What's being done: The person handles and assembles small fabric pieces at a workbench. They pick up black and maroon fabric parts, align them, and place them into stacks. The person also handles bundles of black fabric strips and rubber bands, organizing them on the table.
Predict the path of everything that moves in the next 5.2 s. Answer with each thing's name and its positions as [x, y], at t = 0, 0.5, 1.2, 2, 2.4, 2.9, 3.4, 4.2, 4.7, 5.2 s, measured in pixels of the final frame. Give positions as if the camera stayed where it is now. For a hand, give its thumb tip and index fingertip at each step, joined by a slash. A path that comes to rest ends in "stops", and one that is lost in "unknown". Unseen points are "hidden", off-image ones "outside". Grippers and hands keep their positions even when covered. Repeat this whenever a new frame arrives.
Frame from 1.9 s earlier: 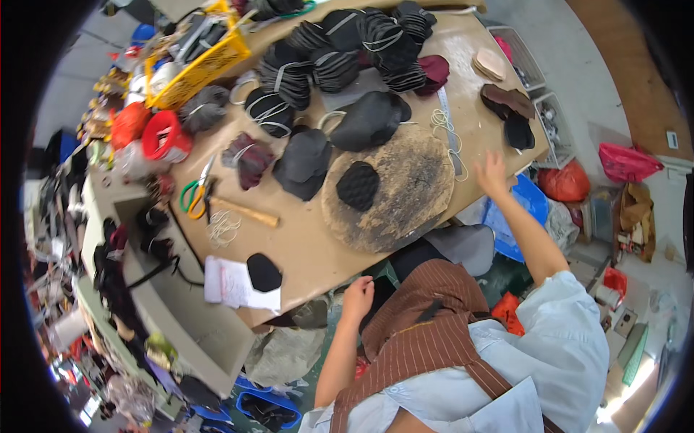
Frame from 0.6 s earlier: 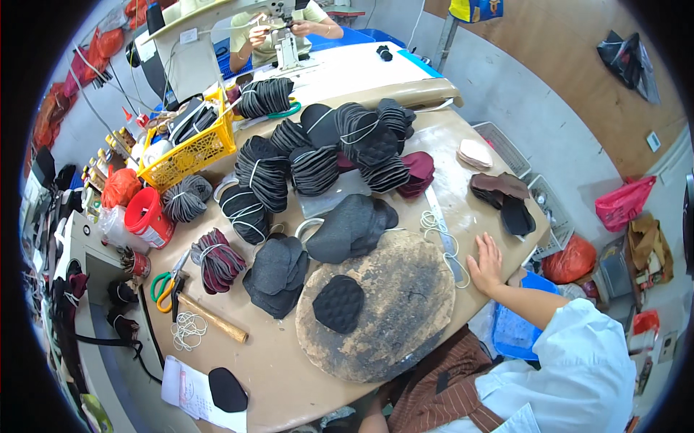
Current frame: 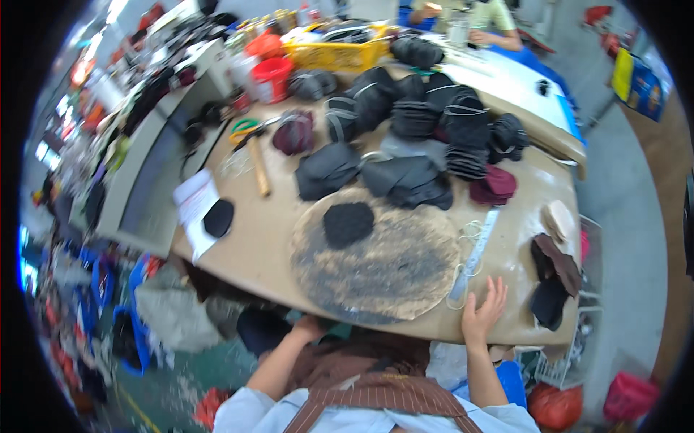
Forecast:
black quilted fabric stack: [348, 224] [348, 223] [305, 289] [171, 202] [173, 208] stops
smooth black fabric stack: [218, 218] [218, 218] [218, 218] [218, 218] [226, 218] [204, 209] [196, 217] stops
thick maroon and grey fabric stack: [493, 186] [493, 186] [493, 186] [493, 186] [493, 186] [493, 186] [493, 186] [492, 187] [411, 266] [304, 263]
white rubber band loops: [473, 233] [473, 233] [473, 233] [473, 233] [473, 233] [473, 233] [473, 233] [473, 233] [473, 233] [417, 267]
left hand: [331, 327]/[326, 308] [323, 318]/[321, 299] [300, 290]/[295, 284] [174, 206]/[159, 214] [238, 229]/[209, 228] [198, 212]/[192, 215] [281, 265]/[273, 248] [277, 263]/[278, 255] [359, 288]/[340, 241] [297, 274]/[283, 256]
right hand: [470, 297]/[489, 278] [365, 226]/[372, 196] [316, 290]/[312, 281] [364, 294]/[362, 294] [363, 295]/[360, 293] [358, 297]/[355, 294] [352, 296]/[351, 292] [501, 182]/[502, 185] [410, 273]/[407, 249] [423, 272]/[417, 246]

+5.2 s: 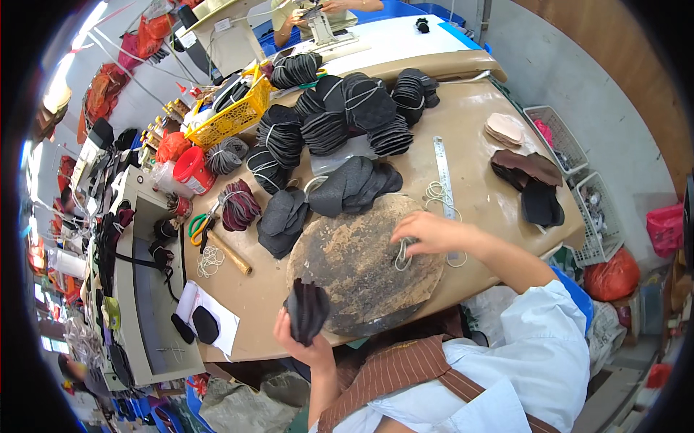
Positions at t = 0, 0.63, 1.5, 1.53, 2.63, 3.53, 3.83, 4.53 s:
thick maroon and grey fabric stack: [307, 311] [346, 313] [347, 313] [347, 312] [345, 313] [315, 307] [329, 302] [323, 301]
thin maroon and grey fabric stack: [359, 126] [359, 126] [361, 126] [363, 124] [369, 122] [359, 222] [359, 215] [359, 215]
white rubber band loops: [403, 254] [401, 231] stops
small banded black fabric bundle: [390, 137] [404, 125] [420, 135] stops
large banded black fabric bundle: [369, 104] [389, 86] [457, 123] stops
bundle of black fabric strips: [230, 95] [230, 95] [230, 95] [230, 95] [230, 95] [230, 95] [230, 95] [205, 103]
left hand: [309, 322]/[288, 315] [359, 324]/[338, 331] [363, 322]/[342, 331] [363, 321]/[342, 330] [366, 317]/[344, 326] [353, 315]/[323, 318] [356, 316]/[332, 309] [338, 317]/[322, 310]
right hand: [411, 255]/[392, 237] [419, 122]/[415, 101] [368, 130]/[372, 128] [369, 127]/[378, 123] [365, 111]/[369, 110] [378, 213]/[357, 187] [261, 100]/[256, 90] [213, 91]/[212, 85]

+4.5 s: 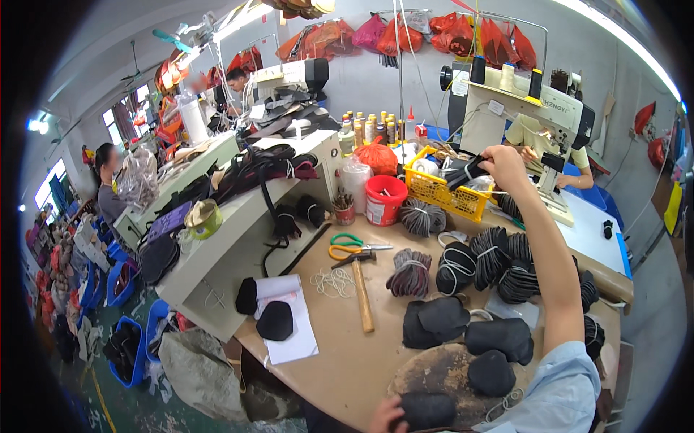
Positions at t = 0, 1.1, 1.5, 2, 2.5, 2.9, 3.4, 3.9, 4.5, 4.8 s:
bundle of black fabric strips: [466, 172] [410, 296] [414, 302] [414, 306] [419, 316] [420, 313] [425, 306] [427, 312] [425, 300] [428, 304]
left hand: [406, 421]/[402, 408] [423, 299]/[426, 288] [424, 309]/[425, 292] [431, 316]/[429, 302] [439, 315]/[430, 300] [438, 313]/[432, 297] [438, 315]/[432, 294] [438, 317]/[432, 299] [430, 307]/[418, 288] [432, 310]/[425, 292]
right hand: [481, 171]/[482, 164] [429, 306]/[436, 279] [427, 306]/[438, 278] [431, 311]/[441, 286] [435, 313]/[445, 298] [448, 300]/[451, 289] [442, 311]/[454, 275] [432, 318]/[441, 297] [456, 298]/[463, 293] [470, 299]/[476, 284]

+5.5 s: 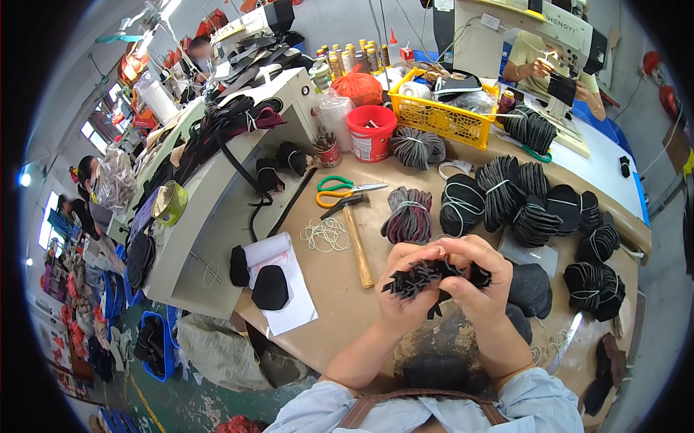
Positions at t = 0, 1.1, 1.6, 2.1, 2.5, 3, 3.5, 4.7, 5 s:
bundle of black fabric strips: [430, 276] [431, 282] [431, 287] [433, 278] [436, 286] stops
left hand: [438, 276]/[435, 251] [428, 283]/[426, 267] [432, 288]/[425, 274] [435, 275]/[426, 265] [433, 287]/[425, 278] [437, 291]/[430, 278] [434, 287]/[422, 282] [433, 288]/[419, 276] [439, 289]/[421, 279]
right hand: [434, 287]/[445, 239] [435, 280]/[439, 254] [439, 277]/[442, 267] [451, 279]/[457, 243] [440, 283]/[451, 267] [439, 289]/[443, 276] [456, 278]/[465, 262] [447, 315]/[457, 260] [431, 307]/[443, 274]

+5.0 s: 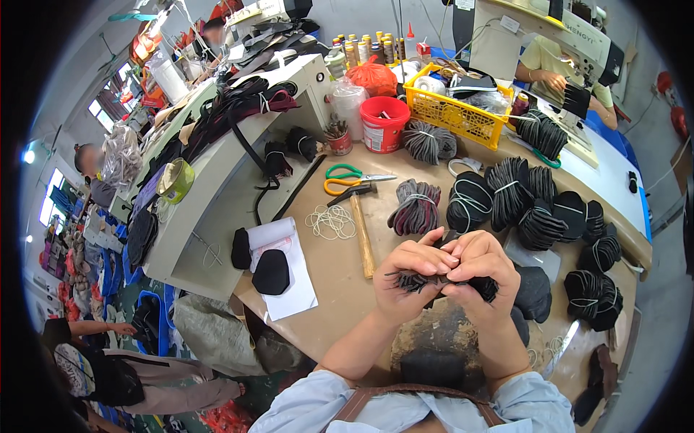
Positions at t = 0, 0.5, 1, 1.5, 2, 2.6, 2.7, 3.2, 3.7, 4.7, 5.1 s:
bundle of black fabric strips: [446, 283] [447, 276] [451, 279] [448, 288] [450, 283] [453, 261] [453, 261] [453, 260] [457, 263] [455, 266] [454, 268]
left hand: [447, 283]/[429, 271] [439, 277]/[439, 254] [445, 281]/[438, 269] [440, 290]/[430, 286] [445, 278]/[443, 267] [439, 261]/[438, 246] [438, 262]/[437, 247] [436, 261]/[434, 244] [441, 263]/[440, 247] unknown
right hand: [438, 300]/[453, 267] [477, 271]/[485, 259] [438, 302]/[471, 258] [438, 302]/[464, 270] [451, 274]/[455, 264] [472, 251]/[471, 242] [471, 251]/[471, 243] [468, 252]/[468, 243] [452, 265]/[468, 250] stops

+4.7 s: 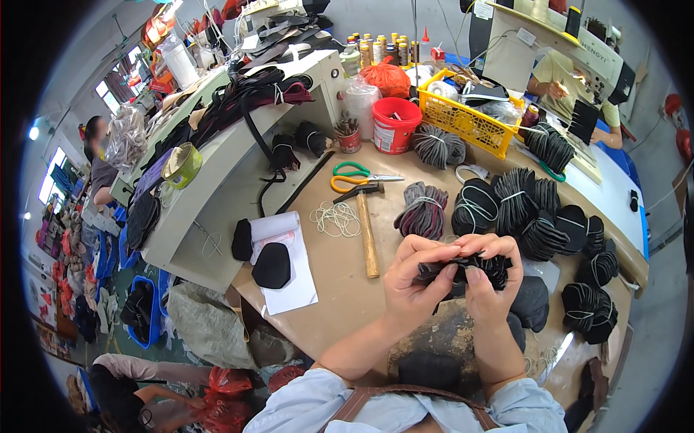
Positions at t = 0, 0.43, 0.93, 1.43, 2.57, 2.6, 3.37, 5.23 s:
bundle of black fabric strips: [463, 270] [461, 272] [432, 222] [372, 217] hidden hidden hidden hidden
right hand: [464, 269]/[484, 255] [461, 268]/[481, 255] [480, 237]/[497, 192] [398, 266]/[405, 219] [541, 141]/[541, 115] [524, 144]/[523, 121] [519, 124]/[517, 120] unknown

